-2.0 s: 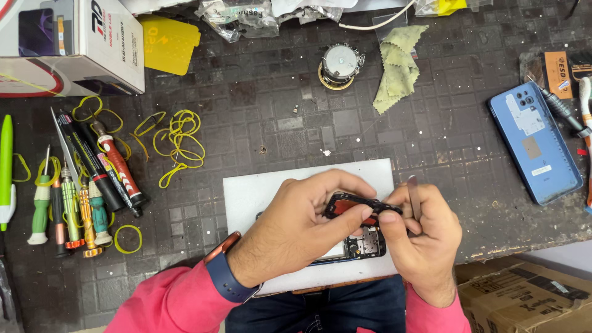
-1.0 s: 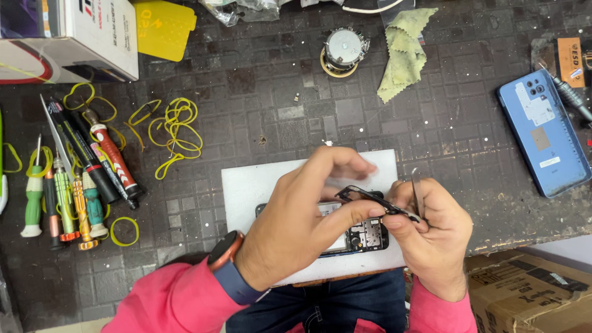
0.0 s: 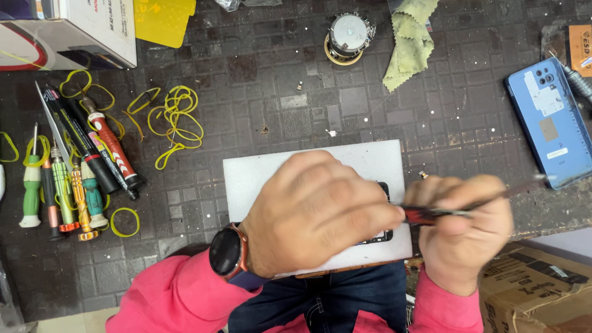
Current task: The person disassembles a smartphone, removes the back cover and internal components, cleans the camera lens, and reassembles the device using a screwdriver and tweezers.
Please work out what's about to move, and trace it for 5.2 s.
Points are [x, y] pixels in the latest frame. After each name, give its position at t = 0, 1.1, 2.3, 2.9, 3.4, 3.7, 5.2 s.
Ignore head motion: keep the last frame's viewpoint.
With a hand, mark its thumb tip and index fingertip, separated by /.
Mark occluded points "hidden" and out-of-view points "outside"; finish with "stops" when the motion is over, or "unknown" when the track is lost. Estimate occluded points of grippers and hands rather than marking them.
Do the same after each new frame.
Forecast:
black plastic motherboard cover with copper patch: [427, 216] [456, 159] stops
silver metal tweezers: [504, 194] [439, 200] [398, 211] [446, 172] [445, 177] [437, 193] [403, 194]
tiny camera module with flex connector: [424, 174] [424, 174] [424, 174] [424, 174] [418, 181] [402, 210] [378, 201]
left hand: [376, 226]/[388, 213] [378, 228]/[386, 212] [364, 198]/[367, 189] [361, 196]/[367, 188] [367, 203]/[372, 189] [374, 221]/[384, 200] [359, 194]/[361, 183]
right hand: [453, 224]/[445, 202] [402, 223]/[407, 205] [377, 216]/[389, 196] [426, 188]/[442, 174] [428, 188]/[430, 187] [412, 214]/[408, 208] [387, 209]/[395, 192]

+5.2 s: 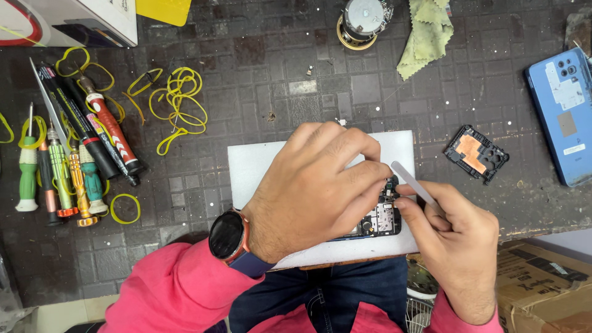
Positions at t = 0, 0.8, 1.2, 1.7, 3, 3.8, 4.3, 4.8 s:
silver metal tweezers: [417, 188] [410, 191] [407, 190] [408, 189] [383, 198] [404, 190] [409, 187] [398, 188]
left hand: [378, 186]/[381, 175] [371, 176]/[376, 161] [371, 175]/[373, 161] [362, 166]/[358, 158] [363, 163]/[359, 153] [364, 163]/[357, 154] [362, 160]/[358, 152] [359, 160]/[355, 152]
right hand: [400, 202]/[409, 185] [397, 204]/[405, 181] [398, 201]/[406, 187] [397, 202]/[408, 185] [369, 213]/[388, 195] [396, 202]/[405, 188] stops

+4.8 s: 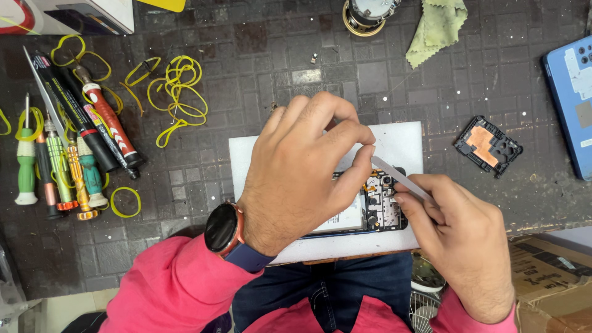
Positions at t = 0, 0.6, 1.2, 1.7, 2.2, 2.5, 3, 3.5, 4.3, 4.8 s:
black plastic motherboard cover with copper patch: [487, 146] [487, 146] [487, 146] [487, 146] [488, 157] [497, 157] [498, 177] [430, 282] [459, 291] [443, 250]
silver metal tweezers: [404, 181] [397, 181] [403, 179] [565, 149] [542, 143] [557, 147] [552, 180] [469, 287] [524, 124] [524, 124]
left hand: [366, 151]/[362, 142] [360, 143]/[354, 135] [360, 142]/[356, 132] [364, 156]/[361, 137] [368, 145]/[355, 138] [375, 177]/[365, 151] [381, 173]/[376, 151] [414, 288]/[419, 270] [403, 286]/[421, 279] [393, 277]/[425, 275]
right hand: [401, 197]/[411, 181] [395, 195]/[409, 182] [398, 189]/[413, 175] [500, 183]/[527, 165] [472, 173]/[523, 157] [465, 173]/[531, 162] [488, 175]/[517, 183] [439, 281]/[443, 269] [467, 246]/[498, 213] [402, 264]/[457, 187]

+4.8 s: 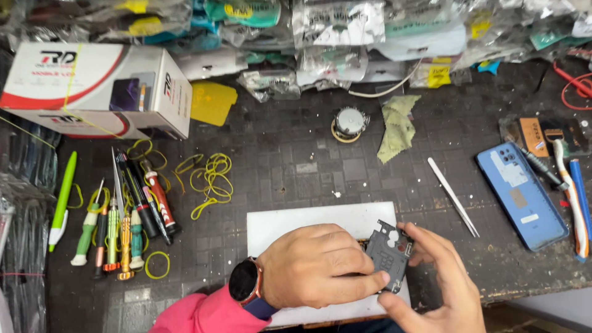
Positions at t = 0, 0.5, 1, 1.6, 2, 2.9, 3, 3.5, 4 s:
black plastic motherboard cover with copper patch: [388, 256] [380, 248] [374, 251] [371, 253] [372, 253] [372, 249] [371, 248] stops
left hand: [364, 284]/[383, 279] [356, 264]/[361, 243] [358, 251]/[357, 240] [362, 241]/[359, 231] [361, 251]/[354, 237] [361, 257]/[352, 242] [361, 256]/[352, 243] [362, 256]/[351, 244] [363, 262]/[359, 230]
right hand: [380, 290]/[412, 225] [390, 284]/[392, 221] [382, 289]/[379, 225] [379, 284]/[378, 223] [378, 282]/[376, 224] [366, 277]/[367, 225] [366, 277]/[365, 226] [370, 275]/[387, 237] [374, 276]/[381, 247]

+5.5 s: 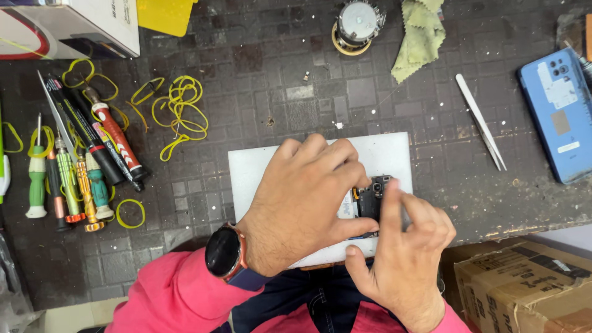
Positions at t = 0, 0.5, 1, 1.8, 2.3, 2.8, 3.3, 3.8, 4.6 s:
left hand: [370, 230]/[356, 188] [368, 227]/[358, 179] [370, 227]/[359, 182] [364, 230]/[357, 183] [362, 219]/[357, 185] [362, 231]/[359, 185] [356, 209]/[361, 181] [354, 200]/[356, 182] [355, 191]/[360, 186]
right hand: [346, 243]/[392, 186] [347, 242]/[367, 195] [347, 241]/[364, 193] [346, 236]/[369, 204] [348, 235]/[360, 204] [366, 233]/[374, 203] [364, 242]/[372, 203] [370, 243]/[366, 205] [371, 243]/[364, 205]

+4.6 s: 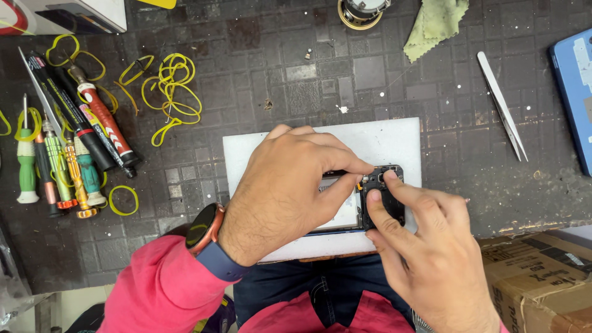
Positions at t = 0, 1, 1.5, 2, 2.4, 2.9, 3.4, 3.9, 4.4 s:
black plastic motherboard cover with copper patch: [384, 196] [376, 193] [382, 194] [386, 196] [384, 199] [426, 204] [401, 202] [387, 200] [386, 199]
left hand: [358, 181]/[364, 175] [361, 181]/[352, 168] [367, 179]/[357, 165] [369, 184]/[356, 172] [370, 181]/[354, 176] [371, 176]/[353, 174] [371, 172]/[351, 169] [368, 172]/[352, 165] [357, 188]/[351, 169]
right hand: [373, 235]/[367, 195] [365, 231]/[359, 195] [365, 225]/[361, 189] [367, 232]/[413, 173] [364, 239]/[402, 164] [398, 248]/[441, 156] [374, 232]/[428, 161] [362, 232]/[406, 163] [362, 232]/[408, 162]

